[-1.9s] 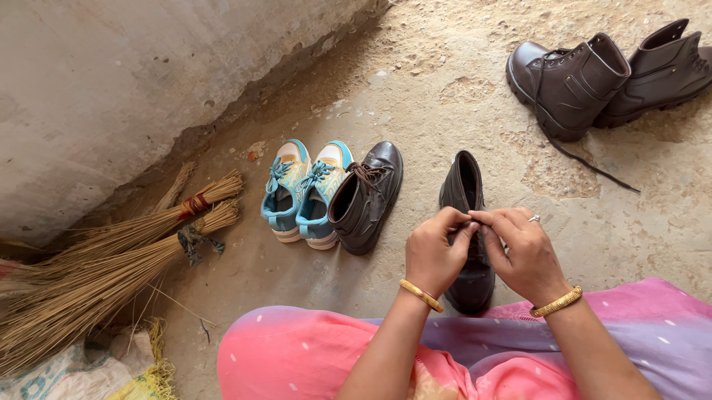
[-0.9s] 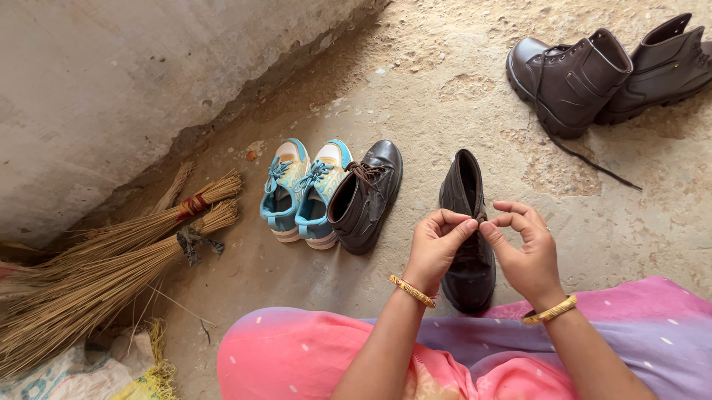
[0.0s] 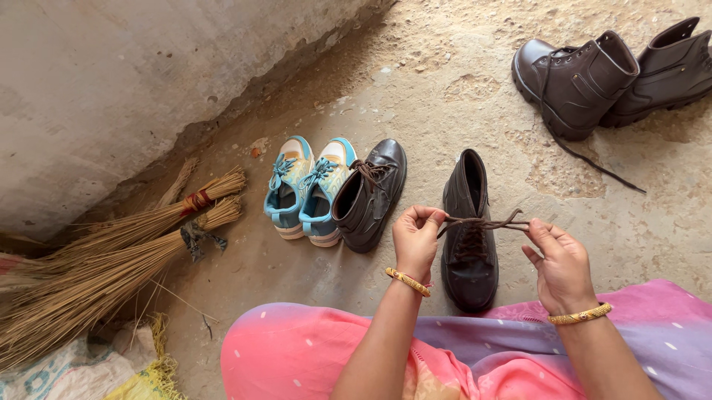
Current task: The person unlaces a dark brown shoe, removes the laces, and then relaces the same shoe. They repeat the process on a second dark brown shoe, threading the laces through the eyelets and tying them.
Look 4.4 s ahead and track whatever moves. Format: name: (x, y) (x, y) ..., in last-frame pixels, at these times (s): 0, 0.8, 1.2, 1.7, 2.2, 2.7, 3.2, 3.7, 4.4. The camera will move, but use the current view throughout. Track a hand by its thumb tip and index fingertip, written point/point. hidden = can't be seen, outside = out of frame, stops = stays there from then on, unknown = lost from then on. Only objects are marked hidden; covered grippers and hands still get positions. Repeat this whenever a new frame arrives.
dark ankle boot with brown laces: (468, 231) (470, 237) (470, 237) (479, 146) (370, 122) (374, 154) (365, 166) (371, 170) (339, 160)
dark ankle boot with brown laces: (369, 196) (369, 196) (357, 205) (345, 216) (308, 257) (308, 257) (308, 257) (308, 257) (337, 183)
left hand: (442, 212)/(440, 213) (325, 190)/(319, 185) (349, 225)/(327, 200) (357, 213)/(352, 211) (298, 193)/(312, 191) (334, 183)/(336, 176) (370, 210)/(332, 186) (362, 206)/(333, 193) (342, 199)/(309, 176)
right hand: (538, 225)/(532, 226) (487, 261)/(522, 231) (494, 217)/(466, 189) (500, 104)/(475, 105) (359, 89)/(369, 89) (363, 143)/(376, 135) (344, 166)/(363, 168) (409, 208)/(434, 200) (365, 221)/(385, 177)

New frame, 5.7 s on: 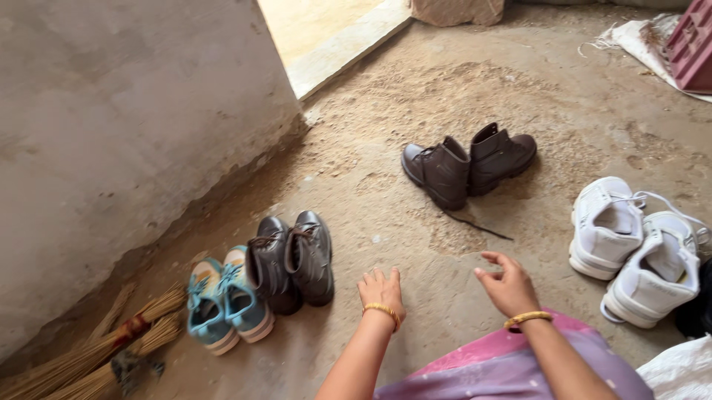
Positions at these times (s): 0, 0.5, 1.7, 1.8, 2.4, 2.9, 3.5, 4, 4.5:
brown chunky-soled boot: (437, 172) (437, 172) (397, 243) (398, 242) (395, 239) (393, 253) (414, 274) (409, 277) (387, 270)
brown chunky-soled boot: (500, 158) (500, 158) (500, 158) (515, 152) (526, 202) (522, 216) (534, 220) stops
dark shoelace: (473, 224) (473, 224) (473, 224) (473, 224) (473, 224) (473, 224) (412, 206) (445, 222) (445, 203)
dark shoelace: hidden hidden (439, 156) (439, 156) (439, 156) (439, 156) (439, 156) (439, 156) (443, 180)
left hand: (393, 302)/(391, 267) (401, 276)/(399, 266) (393, 270)/(378, 251) (394, 269)/(379, 251) (392, 266)/(376, 248) (373, 263)/(368, 257) (386, 276)/(386, 261) (369, 251)/(358, 243) (422, 245)/(438, 231)
right hand: (478, 269)/(485, 254) (468, 205)/(472, 190) (437, 175)/(454, 158) (455, 161)/(472, 139) (535, 207)/(543, 193) (490, 219)/(496, 202) (464, 205)/(463, 204) (464, 284)/(454, 284) (441, 241)/(426, 238)

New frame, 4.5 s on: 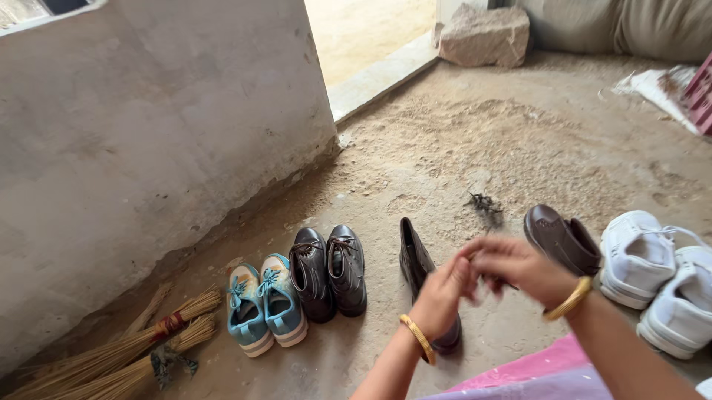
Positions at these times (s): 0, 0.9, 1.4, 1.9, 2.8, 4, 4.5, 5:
dark shoelace: (485, 228) (382, 314) (371, 303) (298, 366) (355, 356) (454, 282) (468, 296) (454, 263)
dark shoelace: (484, 207) (352, 382) (352, 382) (331, 369) (465, 189) (467, 227) stops
left hand: (466, 264)/(479, 253) (295, 283)/(305, 286) (279, 281)/(292, 271) (243, 277)/(250, 265) (344, 301)/(353, 299) (420, 326)/(425, 332) (403, 319)/(403, 326) (413, 314)/(418, 316)
right hand: (482, 262)/(467, 259) (435, 317)/(427, 308) (365, 369)/(372, 373) (346, 387)/(347, 361) (423, 267)/(433, 221) (428, 342)/(422, 323) (534, 274)/(531, 277) (422, 319)/(422, 295)

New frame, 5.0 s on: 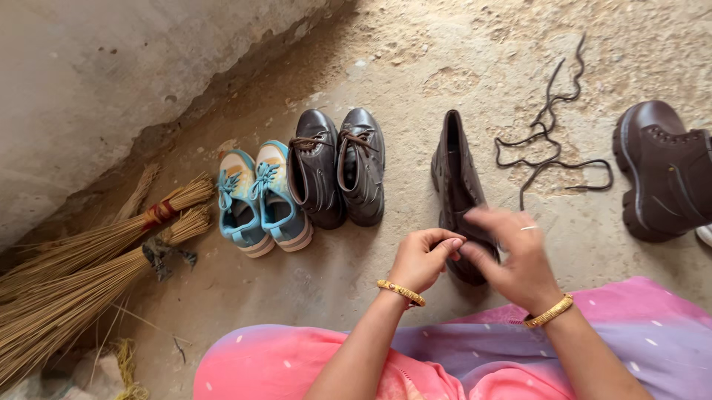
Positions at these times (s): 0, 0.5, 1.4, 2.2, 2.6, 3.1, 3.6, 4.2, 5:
brown chunky-soled boot: (458, 191) (458, 191) (462, 206) (463, 206) (464, 205) (462, 203) (467, 204) (468, 206) (462, 212)
dark shoelace: (532, 180) (518, 220) (530, 210) (530, 207) (530, 207) (532, 207) (529, 200) (526, 194) (524, 202)
left hand: (458, 240)/(463, 242) (453, 236)/(430, 217) (471, 253)/(467, 239) (473, 256)/(473, 242) (478, 259)/(479, 241) (487, 277)/(492, 244) (484, 245)/(477, 227) (480, 244)/(475, 228) (435, 224)/(432, 222)
right hand: (472, 251)/(477, 222) (518, 217)/(513, 215) (520, 227)/(519, 225) (495, 237)/(493, 234) (490, 236)/(490, 228) (489, 230)/(489, 229) (495, 227)/(506, 214) (499, 229)/(513, 218) (493, 230)/(504, 217)

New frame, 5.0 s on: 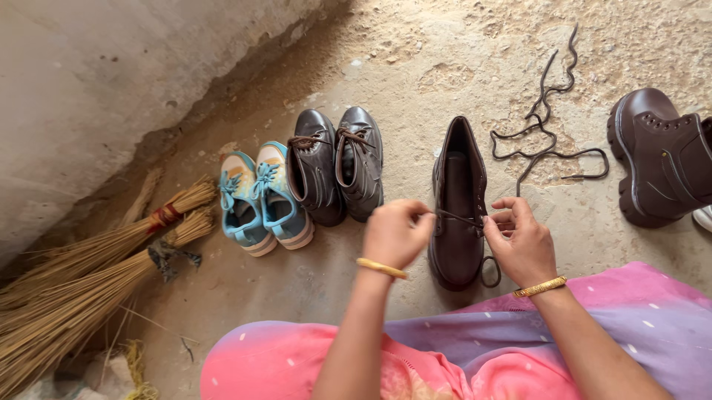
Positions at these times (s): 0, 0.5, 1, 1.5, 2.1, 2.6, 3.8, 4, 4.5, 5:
dark shoelace: (516, 191) (525, 198) (513, 198) (519, 202) (526, 204) (527, 206) (525, 195) (520, 210) (531, 213) (391, 253)
left hand: (429, 215)/(426, 213) (433, 264)/(430, 262) (429, 236)/(422, 236) (430, 231)/(427, 234) (429, 231)/(431, 235) (436, 232)/(431, 235) (431, 233)/(420, 235) (422, 227)/(413, 232) (371, 213)/(375, 223) (195, 243)/(213, 261)
right hand: (488, 220)/(498, 207) (452, 251)/(452, 234) (457, 236)/(458, 231) (455, 230)/(452, 225) (447, 235)/(451, 219) (446, 234)/(448, 212) (438, 264)/(441, 226) (438, 274)/(440, 237) (441, 269)/(442, 235) (436, 264)/(438, 234)

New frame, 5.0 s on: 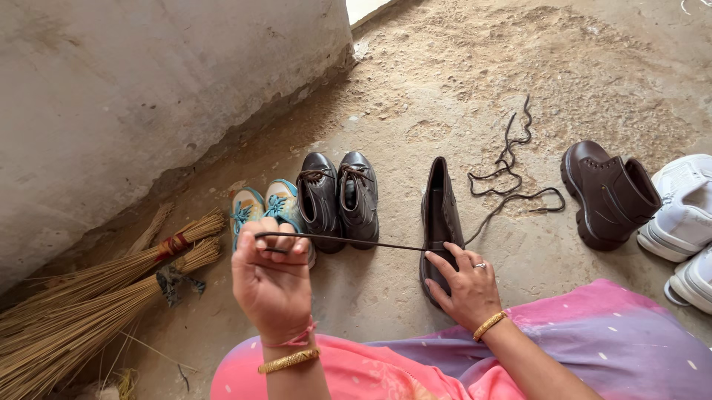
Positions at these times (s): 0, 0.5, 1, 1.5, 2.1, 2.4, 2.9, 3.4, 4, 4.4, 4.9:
brown chunky-soled boot: (442, 228) (446, 243) (446, 243) (446, 243) (446, 243) (446, 243) (446, 243) (446, 243) (446, 243) (446, 227) (446, 224)
dark shoelace: (400, 247) (408, 251) (453, 259) (452, 296) (385, 306) (437, 228) (512, 201) (501, 272) (444, 245) (441, 244) (435, 245)
left hand: (246, 235)/(258, 251) (241, 240)/(253, 251) (288, 230)/(295, 221) (278, 246)/(300, 254) (365, 288)/(371, 270) (409, 254)/(375, 193) (497, 188)/(474, 141) (354, 169)/(349, 159) (417, 251)/(411, 252) (435, 246)/(424, 246) (422, 244)/(420, 248)
right hand: (430, 282)/(430, 254) (461, 245)/(473, 226) (573, 168)/(563, 159) (626, 159)/(611, 137) (411, 292)/(387, 252) (459, 229)/(449, 176) (527, 165)/(501, 161) (585, 155)/(557, 154) (471, 240)/(472, 234) (456, 242)/(457, 234) (450, 244)/(453, 238)

